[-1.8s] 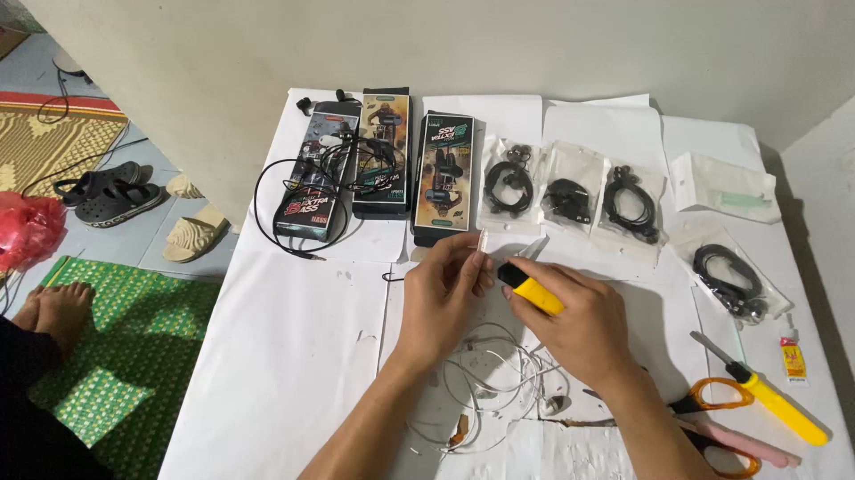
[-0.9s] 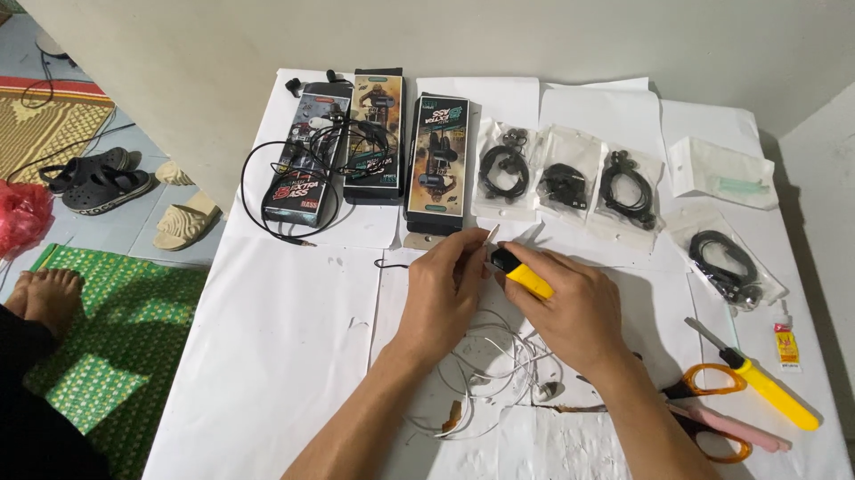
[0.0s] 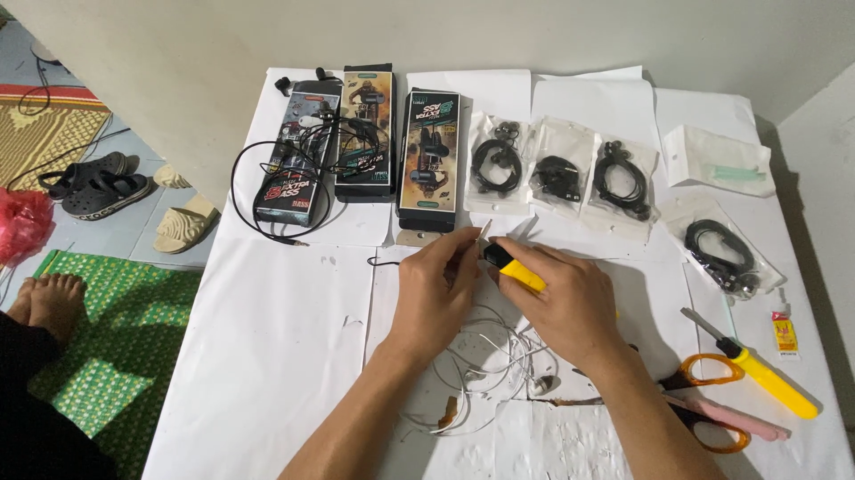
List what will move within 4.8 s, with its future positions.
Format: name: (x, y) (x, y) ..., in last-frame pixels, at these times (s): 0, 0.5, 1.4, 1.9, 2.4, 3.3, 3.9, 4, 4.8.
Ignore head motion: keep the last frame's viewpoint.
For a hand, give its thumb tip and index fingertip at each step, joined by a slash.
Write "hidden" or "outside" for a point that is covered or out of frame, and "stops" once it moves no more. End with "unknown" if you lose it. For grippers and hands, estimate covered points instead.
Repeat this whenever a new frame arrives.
yellow and black utility knife: (517, 269) (518, 271) (518, 271) (517, 273) (516, 270) (542, 254) (532, 268) stops
left hand: (472, 251)/(481, 231) (469, 246)/(474, 235) (472, 251)/(480, 238) (469, 256)/(479, 243) (469, 251)/(475, 229) (470, 253)/(476, 232) (481, 263)/(494, 246) (487, 261)/(494, 242) (480, 247)/(490, 237)
right hand: (499, 280)/(498, 245) (498, 278)/(498, 242) (498, 279)/(499, 244) (497, 283)/(493, 245) (497, 280)/(495, 241) (517, 252)/(527, 220) (505, 268)/(511, 246) (505, 269)/(513, 250) (500, 265)/(508, 221)

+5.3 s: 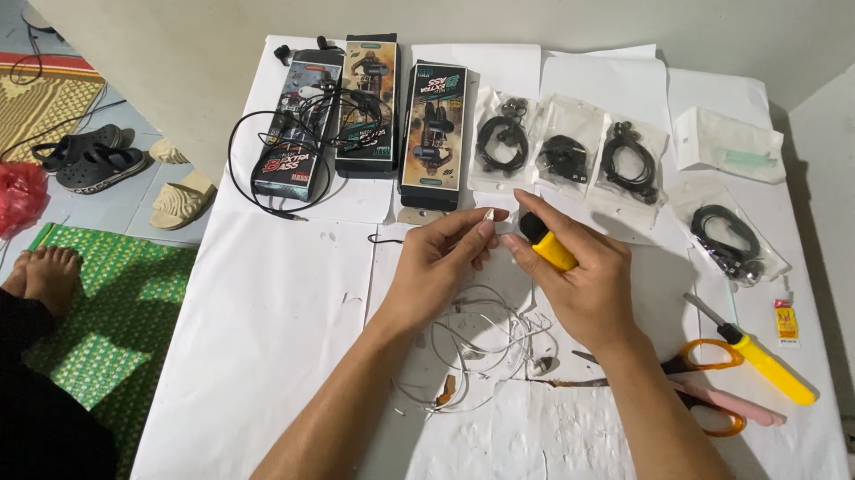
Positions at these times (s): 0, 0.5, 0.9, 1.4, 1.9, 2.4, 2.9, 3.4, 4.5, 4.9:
yellow and black utility knife: (550, 245) (551, 245) (546, 247) (540, 249) (545, 246) (541, 248) (542, 249) (540, 251) stops
right hand: (509, 246)/(521, 194) (510, 243)/(522, 193) (510, 244)/(517, 202) (498, 254)/(510, 195) (509, 245)/(512, 198) (508, 247)/(499, 202) (512, 245)/(499, 204) (510, 247)/(499, 211) (509, 244)/(499, 201) (505, 250)/(493, 204)

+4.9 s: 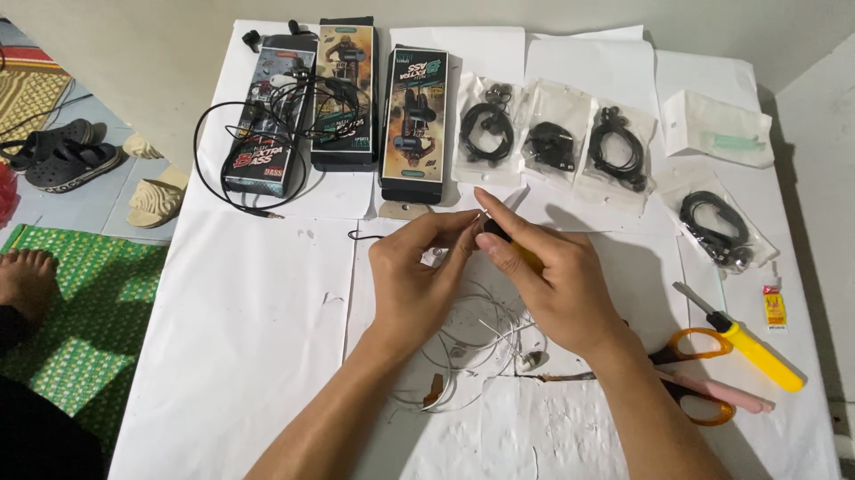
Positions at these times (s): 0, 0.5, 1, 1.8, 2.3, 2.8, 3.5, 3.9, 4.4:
yellow and black utility knife: (521, 251) (517, 256) (519, 255) (599, 201) (530, 247) (530, 253) (570, 229) (536, 252) (535, 253)
left hand: (478, 226)/(477, 212) (473, 227)/(478, 226) (475, 230)/(483, 226) (476, 238)/(478, 233) (478, 231)/(488, 227) (476, 234)/(488, 234) (479, 240)/(489, 243) (474, 227)/(484, 228) (479, 233)/(489, 234)
right hand: (490, 248)/(476, 199) (486, 247)/(473, 207) (490, 241)/(479, 210) (574, 183)/(568, 153) (497, 254)/(491, 193) (497, 258)/(483, 205) (532, 223)/(526, 185) (502, 260)/(493, 203) (499, 259)/(491, 201)

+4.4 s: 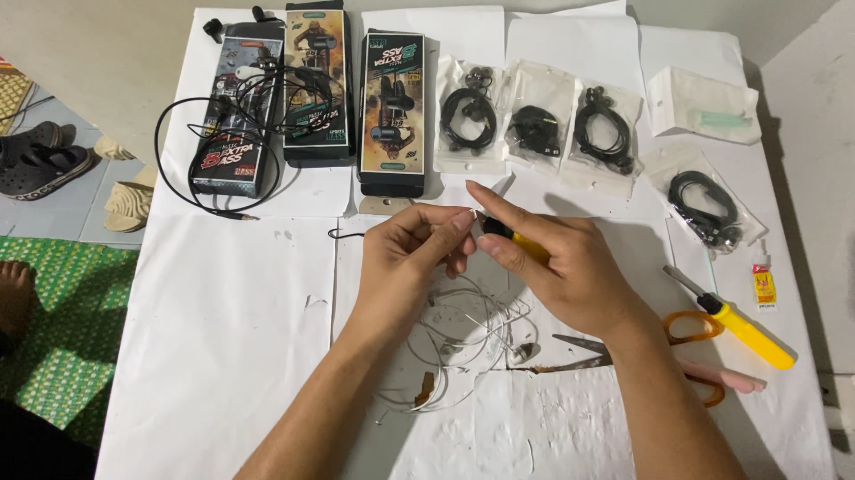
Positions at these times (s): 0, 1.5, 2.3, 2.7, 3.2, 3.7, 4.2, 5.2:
yellow and black utility knife: (522, 241) (517, 243) (505, 235) (507, 232) (544, 193) (526, 232) (519, 238) (517, 243)
left hand: (462, 223)/(473, 223) (472, 230)/(475, 225) (462, 223)/(472, 222) (468, 224)/(473, 224) (478, 240)/(478, 234) (459, 216)/(465, 207) (465, 219)/(470, 209) (472, 227)/(475, 219)
right hand: (485, 249)/(474, 188) (481, 246)/(468, 194) (478, 241)/(465, 189) (483, 236)/(466, 189) (530, 188)/(519, 152) (490, 235)/(481, 181) (479, 242)/(469, 183) (478, 245)/(466, 189)

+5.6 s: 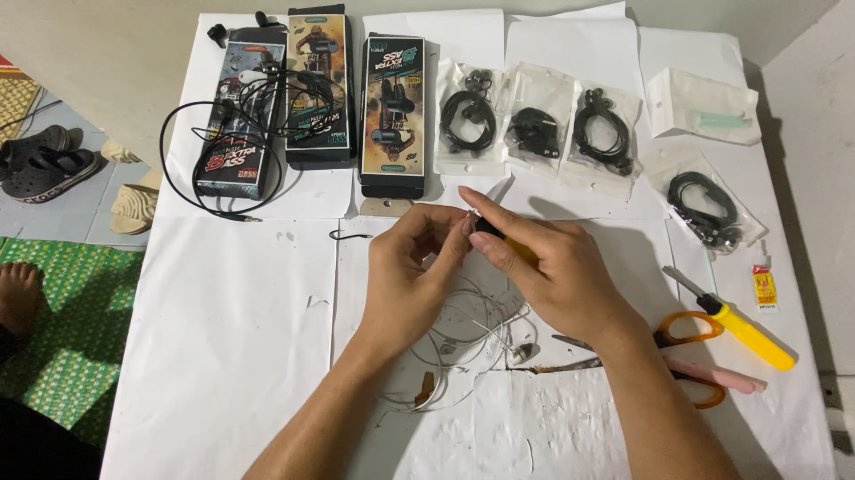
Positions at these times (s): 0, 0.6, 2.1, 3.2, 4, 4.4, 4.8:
yellow and black utility knife: (514, 245) (515, 236) (533, 230) (522, 238) (531, 229) (521, 239) (520, 240)
left hand: (470, 231)/(474, 227) (473, 234)/(475, 227) (471, 229)/(475, 217) (450, 218)/(467, 194) (456, 223)/(478, 212) (454, 217)/(469, 201) (452, 218)/(466, 203)
right hand: (477, 248)/(465, 193) (486, 235)/(471, 192) (499, 232)/(489, 181) (486, 245)/(474, 189) (496, 237)/(489, 175) (484, 251)/(479, 184) (484, 250)/(478, 184)

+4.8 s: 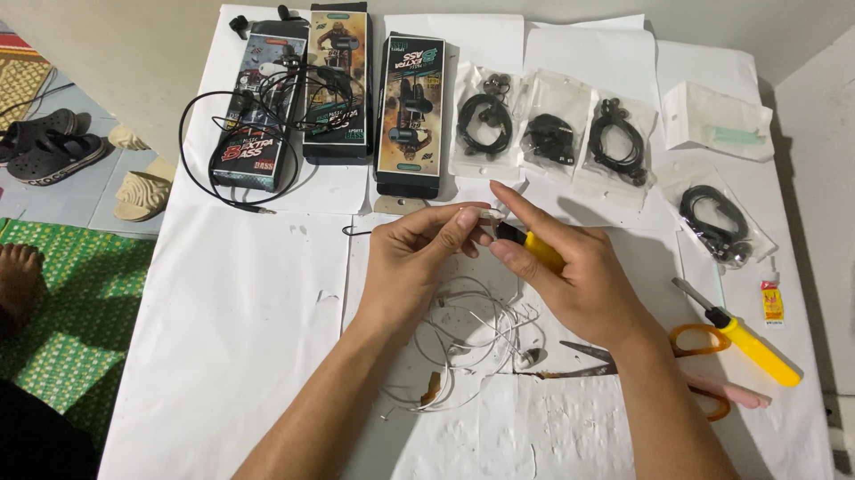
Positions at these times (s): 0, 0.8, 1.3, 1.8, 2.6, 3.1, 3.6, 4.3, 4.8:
left hand: (468, 222)/(483, 208) (480, 235)/(482, 213) (473, 227)/(475, 219) (479, 235)/(482, 217) (487, 241)/(494, 225) (485, 242)/(495, 226) (486, 250)/(491, 223) stops
right hand: (499, 255)/(495, 189) (495, 257)/(494, 188) (496, 258)/(494, 190) (498, 255)/(498, 186) (500, 252)/(491, 200) stops

